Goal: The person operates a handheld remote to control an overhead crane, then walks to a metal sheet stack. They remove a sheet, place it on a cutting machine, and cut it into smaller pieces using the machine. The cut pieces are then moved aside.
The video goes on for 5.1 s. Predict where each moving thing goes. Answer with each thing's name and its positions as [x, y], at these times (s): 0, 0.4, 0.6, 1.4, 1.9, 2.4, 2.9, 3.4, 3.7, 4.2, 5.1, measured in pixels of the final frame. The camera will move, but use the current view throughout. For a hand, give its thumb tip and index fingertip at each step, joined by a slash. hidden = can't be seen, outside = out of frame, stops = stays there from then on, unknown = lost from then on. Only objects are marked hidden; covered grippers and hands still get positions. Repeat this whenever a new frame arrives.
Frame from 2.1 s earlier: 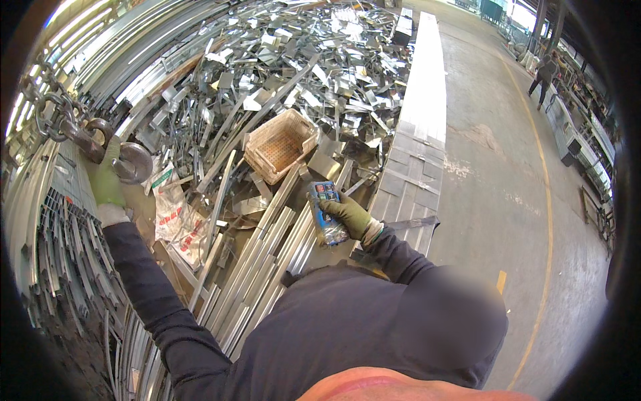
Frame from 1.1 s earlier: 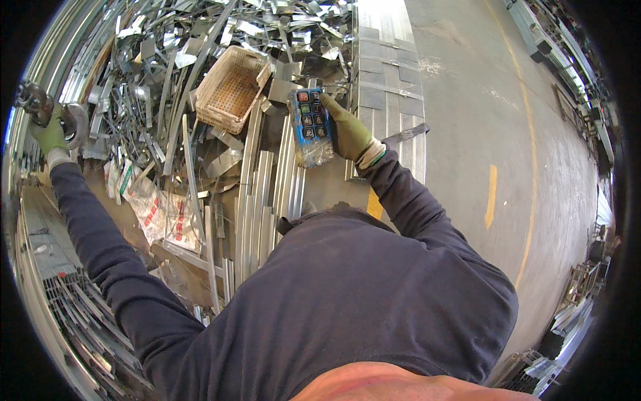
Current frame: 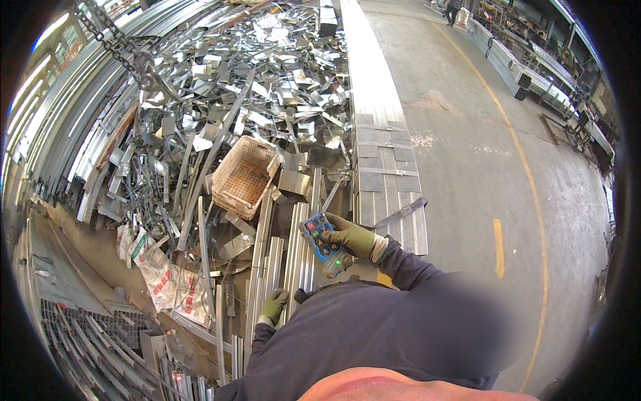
blue crane remote control: [324, 243] [327, 245] [328, 248] [321, 250] [315, 251] [310, 251] [306, 253] [311, 254] [311, 255] [297, 244] [297, 249]
left hand: [287, 291]/[286, 290] [298, 251]/[303, 245] [313, 255]/[317, 249] [310, 256]/[309, 251] [307, 256]/[308, 253] [303, 258]/[303, 251] [299, 258]/[299, 252] [302, 258]/[303, 253] [302, 260]/[303, 254] [306, 255]/[294, 236] [301, 243]/[295, 238]
right hand: [323, 234]/[319, 216] [327, 237]/[319, 221] [329, 239]/[320, 224] [319, 244]/[309, 227] [314, 245]/[303, 232] [307, 246]/[296, 233] [301, 245]/[291, 236] [303, 234]/[295, 238] [303, 236]/[295, 240] [294, 224]/[288, 227] [290, 232]/[283, 232]

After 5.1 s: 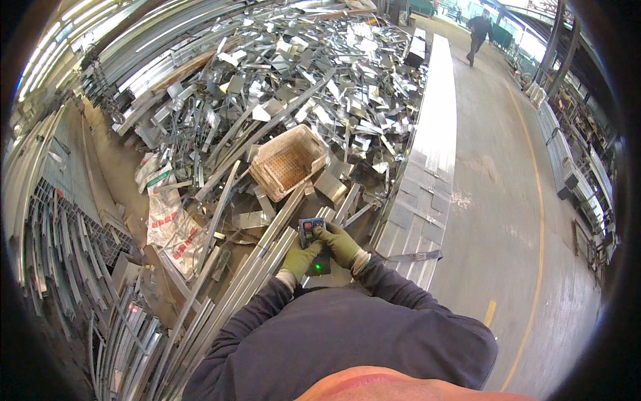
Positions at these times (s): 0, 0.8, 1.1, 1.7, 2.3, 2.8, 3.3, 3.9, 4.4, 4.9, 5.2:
blue crane remote control: [314, 246] [319, 246] [320, 247] [317, 248] [328, 251] [316, 252] [320, 252] [320, 250] [321, 249] [318, 247] [315, 245]
left hand: [321, 242]/[316, 235] [325, 241]/[322, 236] [325, 242]/[324, 237] [321, 244]/[321, 239] [332, 251]/[331, 247] [318, 249]/[321, 244] [322, 249]/[325, 245] [323, 245]/[326, 243] [323, 245]/[324, 242] [324, 250]/[324, 239] [325, 252]/[318, 236]
right hand: [317, 227]/[310, 225] [320, 228]/[314, 226] [322, 227]/[316, 226] [320, 229]/[313, 227] [333, 235]/[327, 232] [320, 233]/[313, 231] [324, 233]/[318, 231] [323, 231]/[317, 229] [323, 231]/[317, 229] [319, 229]/[314, 228] [319, 224]/[312, 226]

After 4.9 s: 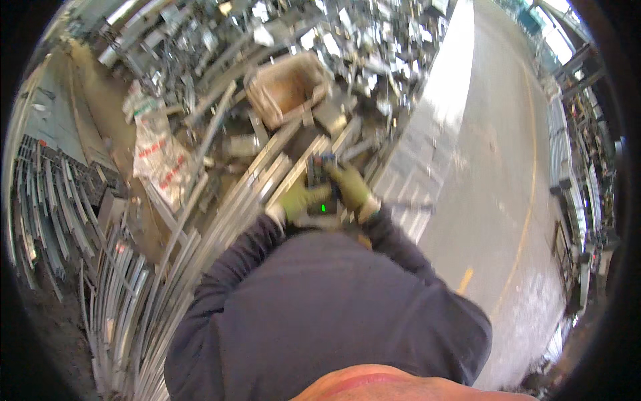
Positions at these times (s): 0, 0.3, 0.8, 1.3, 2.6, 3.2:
left hand: [330, 188]/[329, 175] [330, 190]/[323, 171] [320, 180]/[315, 172] [319, 181]/[314, 176] [323, 179]/[318, 177] [323, 179]/[320, 177]

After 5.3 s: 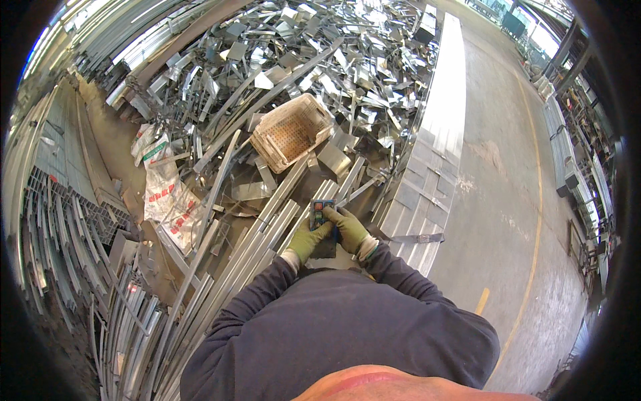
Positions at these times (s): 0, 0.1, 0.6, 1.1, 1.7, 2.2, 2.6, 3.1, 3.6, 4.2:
left hand: [330, 223]/[327, 220] [330, 223]/[327, 219] [334, 228]/[328, 212] [335, 239]/[325, 214] [334, 235]/[328, 220] [334, 233]/[324, 217] [335, 234]/[325, 221] [340, 234]/[329, 220] [341, 232]/[331, 217] [336, 235]/[329, 219]
right hand: [328, 208]/[321, 207] [328, 207]/[320, 206] [334, 198]/[320, 202] [336, 197]/[321, 201] [328, 206]/[319, 203] [329, 205]/[320, 205] [331, 203]/[320, 206] [335, 202]/[323, 207] stops

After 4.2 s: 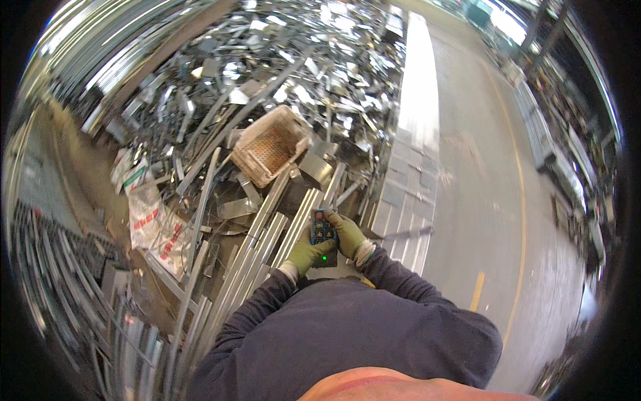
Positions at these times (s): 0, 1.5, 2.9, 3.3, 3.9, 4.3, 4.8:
blue crane remote control: [324, 237] [425, 370] [469, 382] [469, 371] [506, 368] [518, 362] [534, 320]
left hand: [335, 241]/[324, 227] [420, 379]/[424, 363] [468, 386]/[466, 377] [476, 372]/[468, 368] [482, 371]/[484, 364] [494, 359]/[489, 358] [520, 311]/[517, 308]
right hand: [331, 209]/[320, 215] [446, 369]/[443, 361] [480, 386]/[476, 378] [466, 376]/[462, 368] [505, 372]/[504, 365] [516, 367]/[515, 361] [535, 327]/[530, 319]

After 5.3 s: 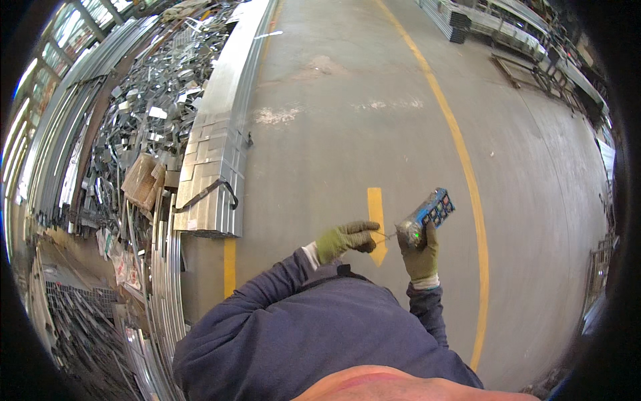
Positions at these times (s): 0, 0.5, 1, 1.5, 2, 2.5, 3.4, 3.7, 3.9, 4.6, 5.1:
blue crane remote control: [426, 218] [407, 149] [347, 93] [305, 43] [283, 18] [268, 29] outside outside outside outside outside
left hand: [367, 237]/[375, 229] [352, 155]/[360, 152] [308, 119]/[313, 117] [281, 72]/[284, 71] [270, 39]/[269, 41] [270, 92]/[274, 97] [220, 33]/[216, 36] [222, 29]/[218, 33] [229, 47]/[227, 52] [234, 50]/[238, 52] [263, 41]/[266, 45]
right hand: [434, 226]/[417, 219] [412, 154]/[400, 151] [352, 95]/[344, 98] [309, 40]/[303, 46] [284, 15]/[281, 20] [268, 27]/[269, 31] outside outside outside outside outside

